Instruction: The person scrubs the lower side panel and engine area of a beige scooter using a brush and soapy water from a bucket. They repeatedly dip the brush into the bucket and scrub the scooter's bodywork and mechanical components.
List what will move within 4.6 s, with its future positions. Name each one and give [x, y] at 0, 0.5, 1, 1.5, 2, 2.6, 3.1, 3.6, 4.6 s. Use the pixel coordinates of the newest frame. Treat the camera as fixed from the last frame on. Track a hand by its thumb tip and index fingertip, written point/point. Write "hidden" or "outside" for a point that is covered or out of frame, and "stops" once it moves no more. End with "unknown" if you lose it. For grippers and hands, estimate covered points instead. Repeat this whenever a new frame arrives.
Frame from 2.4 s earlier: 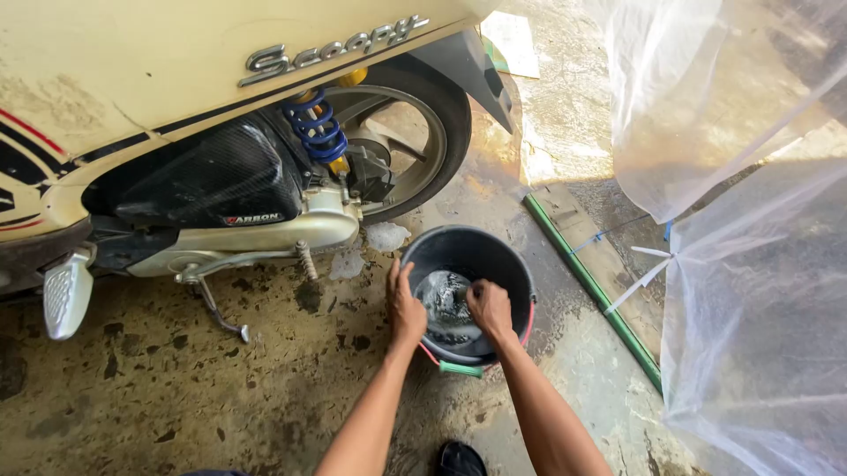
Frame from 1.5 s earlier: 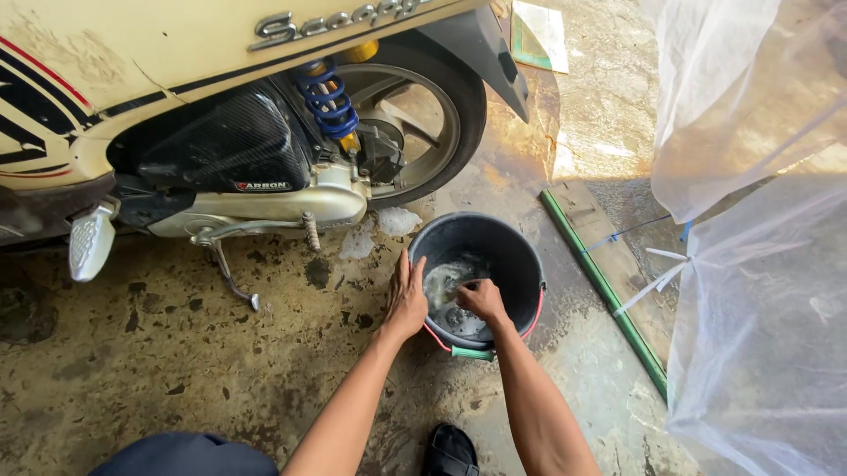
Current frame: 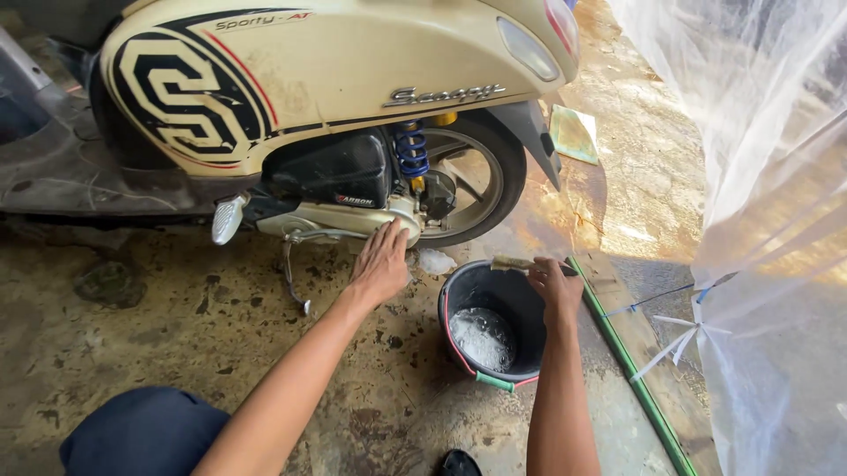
small paintbrush with black handle: [532, 266] [467, 245] [438, 233] [416, 218] [415, 224] [412, 224] [421, 222] [409, 222] [413, 220]
left hand: [396, 258]/[404, 232] [375, 259]/[360, 236] [385, 251]/[370, 234] [395, 257]/[378, 244] [386, 252]/[370, 235] stops
right hand: [537, 257]/[542, 261] [487, 247]/[484, 240] [438, 230]/[440, 226] [411, 220]/[413, 210] [408, 224]/[399, 217] [408, 223]/[400, 217] [415, 223]/[410, 216] [405, 223]/[399, 218] [406, 217]/[399, 212]

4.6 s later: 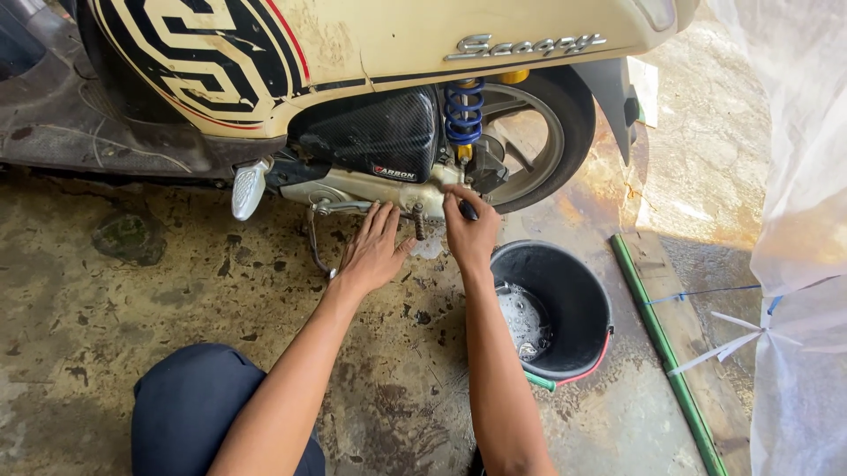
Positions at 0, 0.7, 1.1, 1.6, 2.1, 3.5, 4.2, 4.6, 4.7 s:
right hand: [449, 195]/[441, 189] [454, 195]/[445, 189] [460, 195]/[452, 187] [458, 193]/[451, 184] [450, 200]/[441, 196] [449, 213]/[440, 202] [448, 217]/[440, 210] [452, 213]/[444, 202] [452, 213]/[444, 200]

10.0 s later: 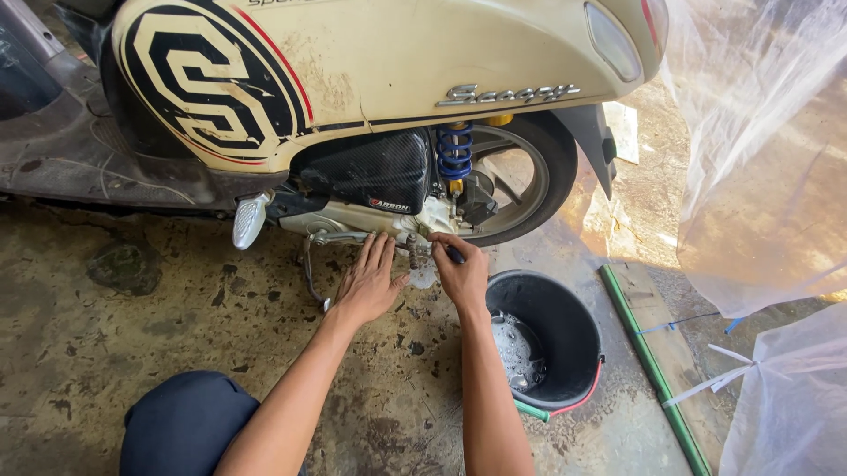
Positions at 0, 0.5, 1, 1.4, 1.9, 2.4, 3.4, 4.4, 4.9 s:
small paintbrush with black handle: [442, 245] [445, 244] [450, 255] [459, 254] [459, 257] [453, 258] [428, 274] [441, 275] [426, 280]
left hand: [408, 271]/[392, 238] [408, 276]/[392, 242] [408, 273]/[391, 245] [409, 269]/[393, 242] [407, 271]/[391, 243] [405, 270]/[390, 241] [383, 285]/[390, 241] stops
right hand: [436, 247]/[430, 239] [439, 248]/[431, 240] [445, 254]/[437, 245] [455, 253]/[448, 245] [453, 258]/[447, 249] [446, 259]/[441, 251] [426, 273]/[420, 266] [438, 275]/[434, 266] [422, 279]/[417, 272]

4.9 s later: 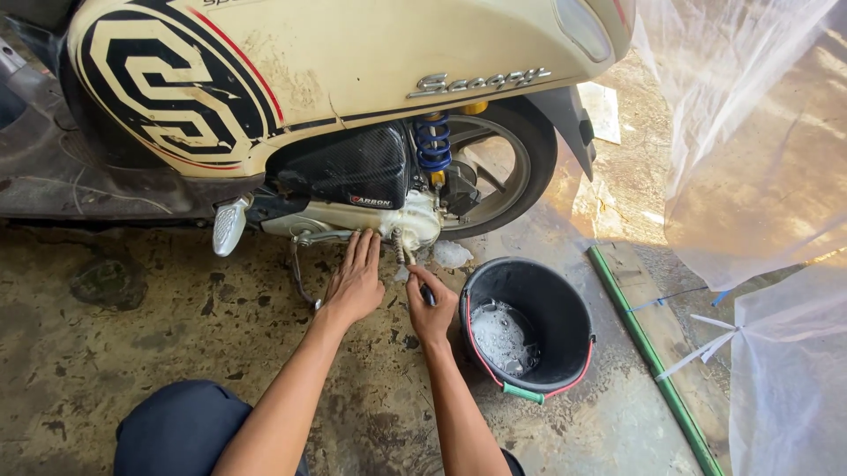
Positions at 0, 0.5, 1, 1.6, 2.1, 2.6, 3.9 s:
small paintbrush with black handle: [417, 275] [435, 269] [414, 284] [424, 278] [436, 274] [458, 272] [468, 238]
right hand: [412, 274]/[407, 268] [431, 267]/[427, 258] [411, 282]/[406, 274] [422, 271]/[424, 265] [436, 269]/[440, 262] [461, 268]/[463, 263] [462, 238]/[460, 231]

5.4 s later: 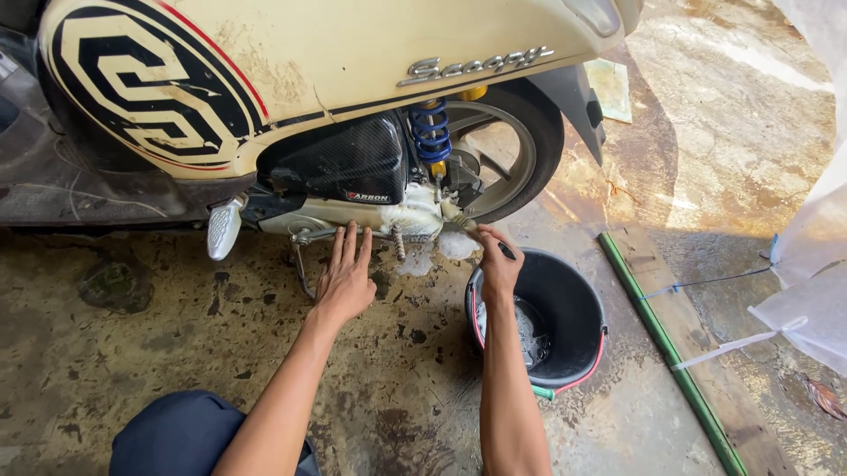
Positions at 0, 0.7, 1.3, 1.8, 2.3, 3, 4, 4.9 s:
small paintbrush with black handle: [482, 234] [476, 229] [457, 221] [462, 215] [441, 214] [443, 217] [455, 193] [461, 196]
right hand: [479, 230]/[479, 221] [472, 228]/[468, 221] [451, 228]/[444, 220] [456, 220]/[450, 211] [439, 218]/[431, 209] [437, 217]/[430, 210] [451, 193]/[446, 186] [454, 194]/[449, 187]

